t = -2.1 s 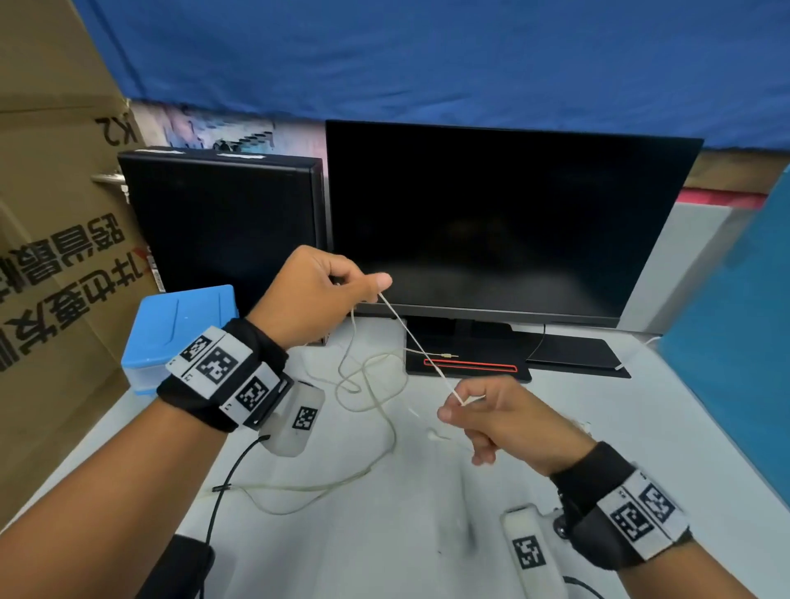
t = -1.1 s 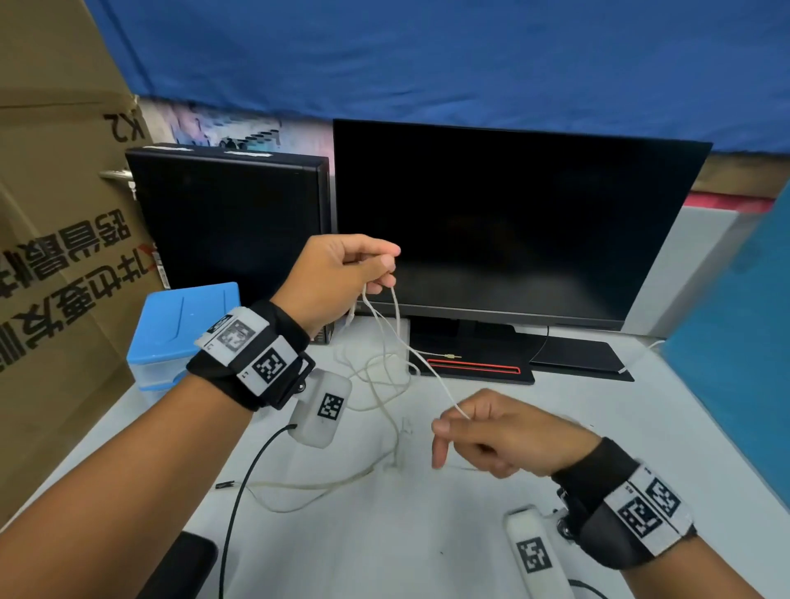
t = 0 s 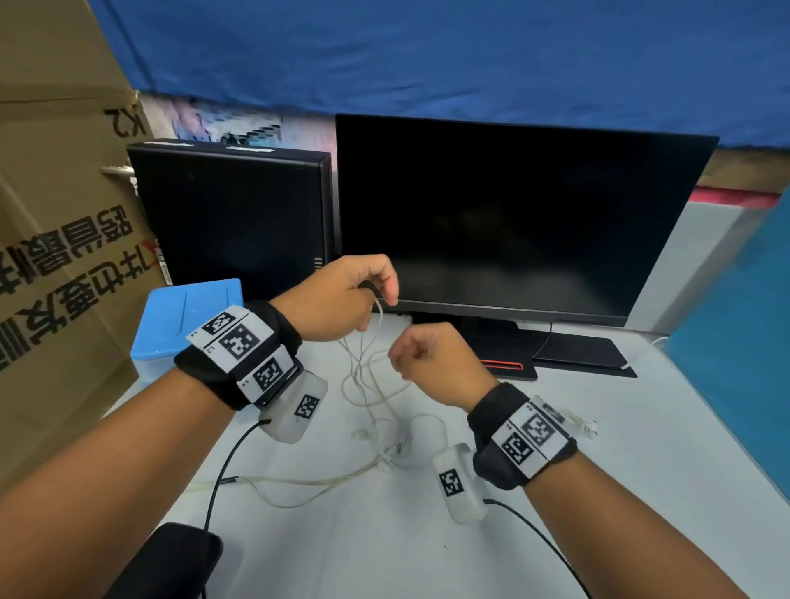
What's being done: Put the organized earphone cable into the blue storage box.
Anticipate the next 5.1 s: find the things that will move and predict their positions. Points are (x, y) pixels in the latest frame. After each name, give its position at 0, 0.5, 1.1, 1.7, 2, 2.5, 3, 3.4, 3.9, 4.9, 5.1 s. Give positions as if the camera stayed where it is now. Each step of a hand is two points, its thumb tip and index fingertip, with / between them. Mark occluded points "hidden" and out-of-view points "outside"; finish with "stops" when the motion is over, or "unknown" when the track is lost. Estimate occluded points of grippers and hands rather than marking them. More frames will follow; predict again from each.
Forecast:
white wired earphones: (374, 389) (383, 415) (375, 377) (383, 370) (402, 347) (386, 338) (392, 345) (398, 379) (445, 406) (418, 387) (416, 394)
left hand: (358, 295)/(393, 298) (375, 361)/(383, 370) (375, 306)/(391, 310) (377, 303)/(396, 308) (392, 337)/(415, 360) (374, 321)/(393, 345) (381, 320)/(396, 345) (402, 347)/(422, 354) (440, 379)/(461, 415) (406, 347)/(428, 367) (396, 345)/(407, 372)
right hand: (396, 359)/(386, 351) (421, 401)/(414, 410) (378, 383)/(377, 399) (388, 388)/(381, 401) (428, 309)/(419, 329) (404, 347)/(397, 372) (396, 387)/(388, 414) (393, 447)/(384, 473) (458, 395)/(445, 417) (426, 416)/(426, 440) (423, 420)/(419, 397)

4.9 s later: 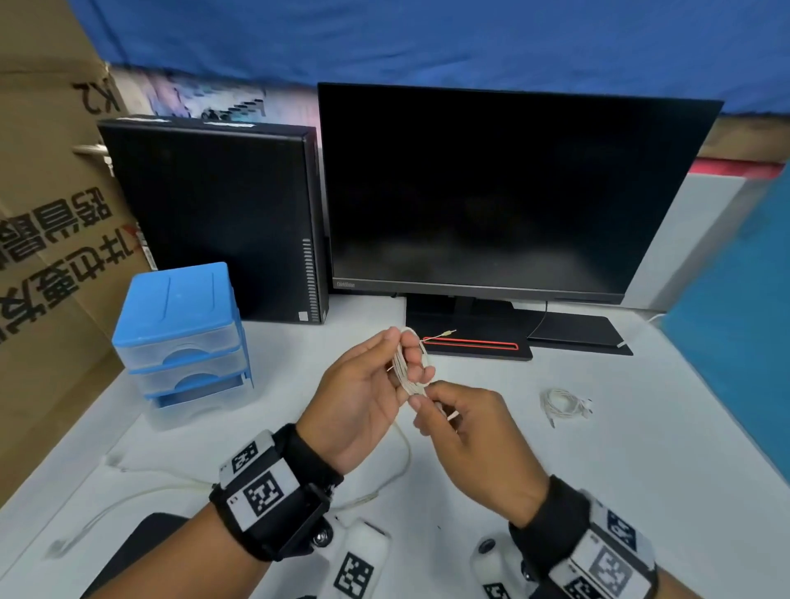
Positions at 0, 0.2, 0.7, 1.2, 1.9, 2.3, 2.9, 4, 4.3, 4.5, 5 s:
white wired earphones: (407, 368) (406, 377) (427, 399) (462, 377) (464, 378) (516, 366) (497, 368) (498, 404) (538, 422) (550, 438) (563, 445)
left hand: (395, 327)/(417, 347) (385, 325)/(396, 352) (420, 356)/(411, 389) (426, 369)/(431, 374) (428, 357)/(438, 377) (429, 349)/(438, 367) (430, 357)/(447, 349) (481, 401)/(460, 399) (511, 414)/(497, 429) (522, 426)/(502, 428) (452, 354)/(445, 368)
right hand: (417, 397)/(417, 421) (413, 402)/(410, 378) (421, 389)/(408, 382) (445, 372)/(433, 378) (451, 375)/(446, 376) (458, 378)/(454, 375) (450, 390)/(452, 376) (499, 403)/(503, 407) (536, 426)/(544, 428) (540, 436)/(548, 436) (505, 412)/(513, 415)

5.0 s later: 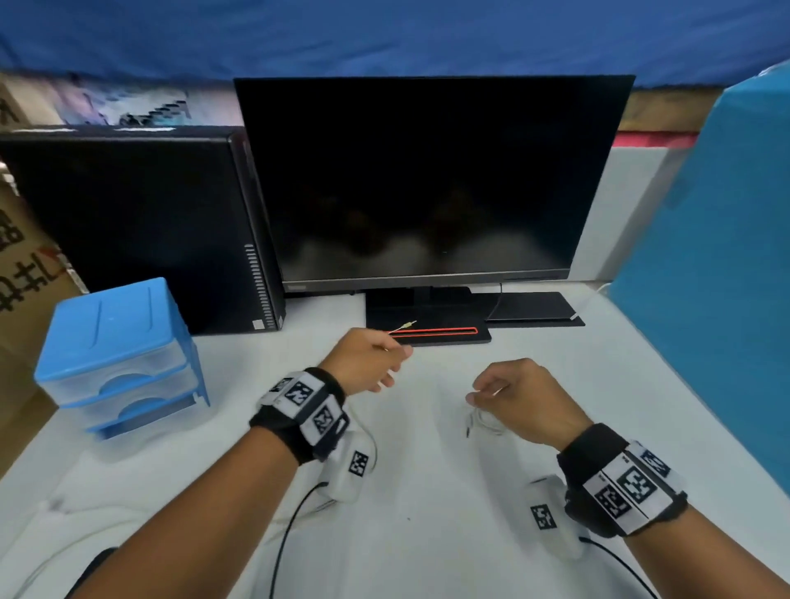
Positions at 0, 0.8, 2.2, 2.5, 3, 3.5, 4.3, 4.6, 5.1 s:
cream flat-cable earphones: (368, 438) (338, 393) (338, 414) (372, 382) (376, 368) (382, 379) (380, 388) (387, 367) (394, 356)
left hand: (405, 347)/(399, 361) (304, 372)/(306, 381) (341, 374)/(355, 395) (361, 393)/(362, 418) (384, 377)/(395, 407) (381, 392)/(407, 381) (345, 380)/(357, 377) (368, 400)/(386, 412) (383, 401)/(399, 421)
right hand: (461, 397)/(469, 399) (398, 382)/(392, 372) (364, 364)/(350, 365) (403, 379)/(398, 380) (391, 400)/(375, 387) (393, 384)/(376, 381) (371, 439)/(356, 463) (394, 393)/(380, 414) (405, 415)/(404, 414)

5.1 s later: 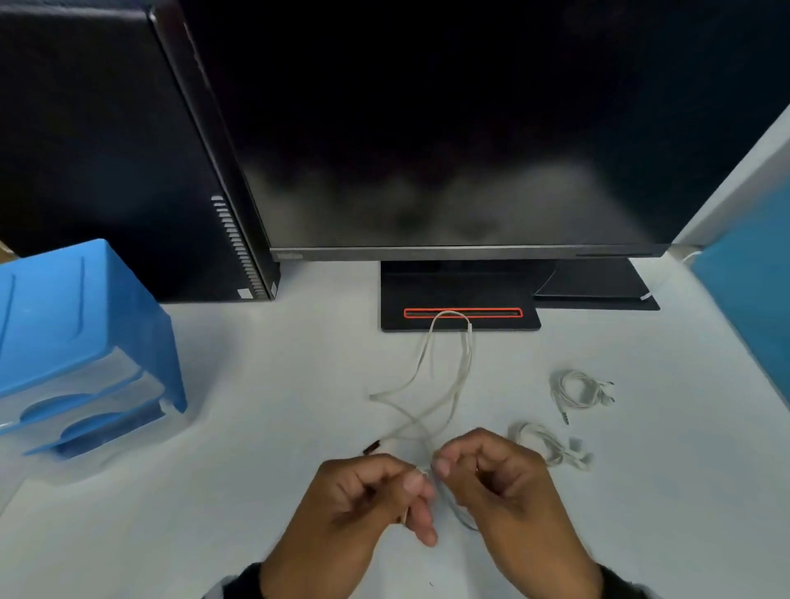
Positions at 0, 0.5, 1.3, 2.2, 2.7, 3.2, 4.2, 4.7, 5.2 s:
cream flat-cable earphones: (430, 408) (400, 497) (410, 521) (405, 564) (353, 539) (471, 514) (390, 506) (288, 451) (295, 319)
left hand: (414, 489)/(432, 502) (327, 429)/(354, 422) (398, 518)/(442, 526) (404, 518)/(417, 552) (336, 458)/(383, 452) (374, 533)/(367, 548) (427, 539)/(386, 523) (341, 449)/(309, 457) (213, 115)/(76, 147)
right hand: (437, 471)/(438, 482) (382, 590)/outside (428, 510)/(407, 535) (444, 542)/(423, 578) outside (530, 546)/(525, 531) (433, 529)/(423, 545) (426, 498)/(437, 565) (410, 300)/(348, 230)

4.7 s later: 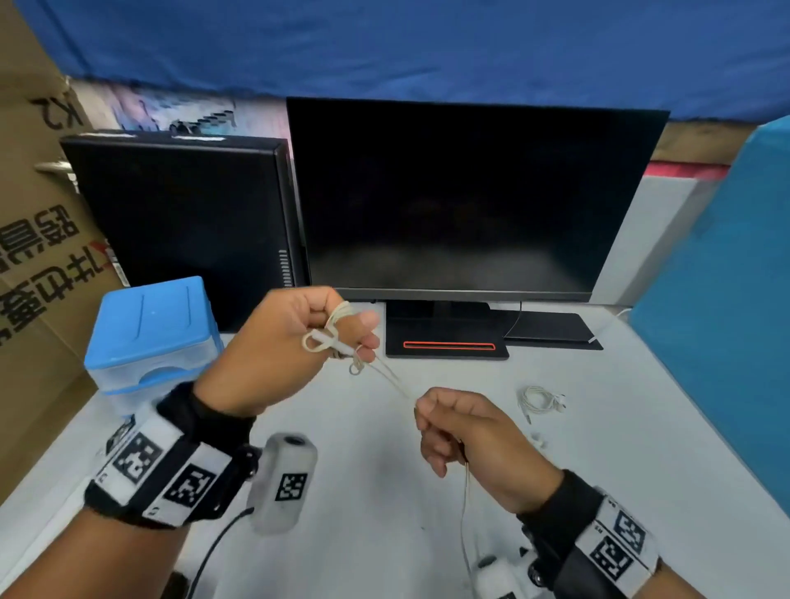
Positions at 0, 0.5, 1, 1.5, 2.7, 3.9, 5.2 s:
cream flat-cable earphones: (346, 341) (362, 259) (373, 211) (340, 101) (307, 157) (325, 175) (340, 235)
left hand: (379, 313)/(358, 337) (343, 184)/(310, 189) (325, 202)/(292, 192) (350, 14)/(333, 48) (280, 99)/(311, 106) (311, 153)/(339, 132) (332, 220)/(355, 249)
right hand: (417, 397)/(423, 429) (409, 264)/(381, 236) (381, 237)/(380, 244) (399, 162)/(385, 175) (346, 237)/(330, 251) (363, 246)/(342, 260) (328, 290)/(326, 321)

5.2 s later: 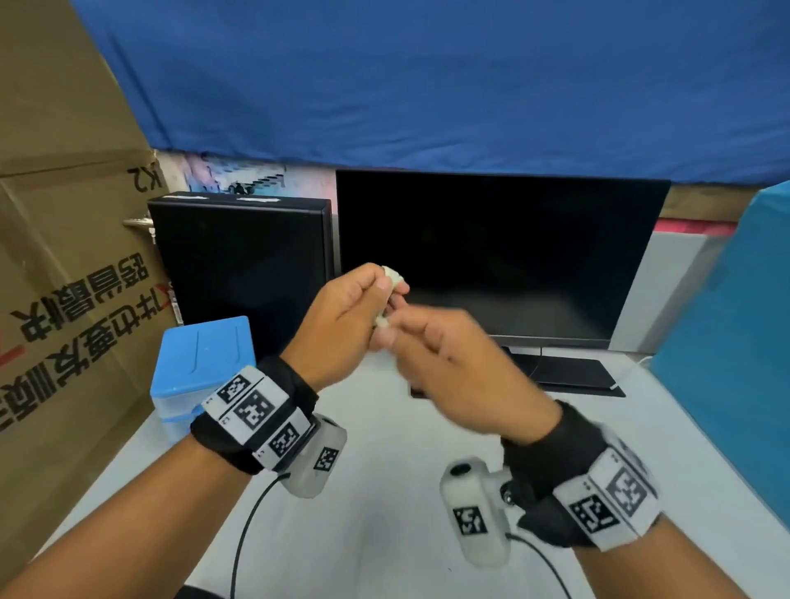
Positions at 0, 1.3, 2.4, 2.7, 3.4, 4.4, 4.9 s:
cream flat-cable earphones: (389, 290) (396, 315) (402, 338) (395, 338) (402, 336) (394, 332) (408, 336)
left hand: (381, 277)/(398, 301) (384, 282)/(386, 317) (398, 312)/(407, 344) (392, 309)/(393, 337) (389, 300)/(398, 341) (368, 300)/(409, 330) (390, 305)/(425, 338)
right hand: (380, 336)/(376, 362) (385, 333)/(397, 299) (403, 332)/(401, 349) (419, 337)/(411, 338) (420, 336)/(412, 337) (415, 331)/(409, 326) (419, 338)/(413, 329)

